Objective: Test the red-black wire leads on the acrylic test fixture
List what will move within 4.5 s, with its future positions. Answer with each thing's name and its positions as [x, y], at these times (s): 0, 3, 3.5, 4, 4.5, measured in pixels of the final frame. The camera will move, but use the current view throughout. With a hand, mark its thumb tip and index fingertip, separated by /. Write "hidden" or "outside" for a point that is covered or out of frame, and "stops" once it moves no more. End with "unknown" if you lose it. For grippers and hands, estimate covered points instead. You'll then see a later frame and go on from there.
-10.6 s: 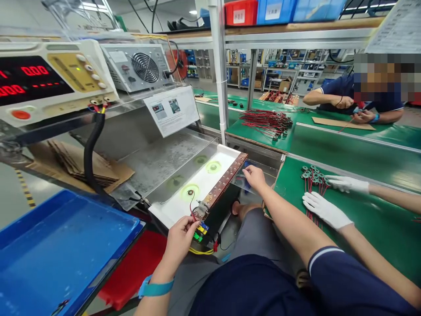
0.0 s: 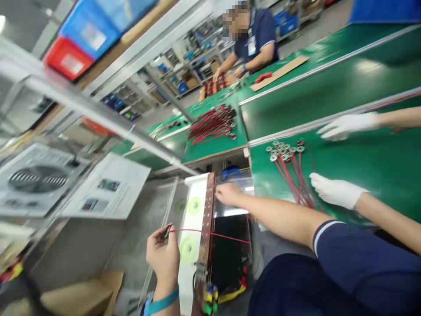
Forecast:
black wire lead with ring end: hidden [188, 246] [182, 266] stops

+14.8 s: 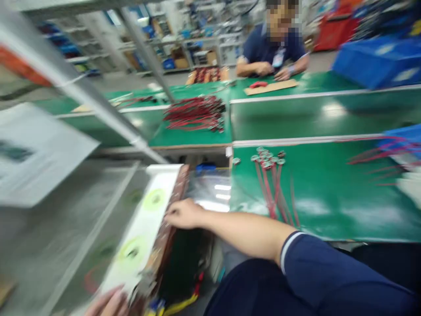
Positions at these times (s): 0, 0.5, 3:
red wire lead with ring end: [115, 259] [98, 286] [119, 283]
left hand: [137, 275]/[135, 276] outside outside
right hand: [164, 223]/[166, 221] [166, 220]/[171, 220] [195, 193]/[195, 191]

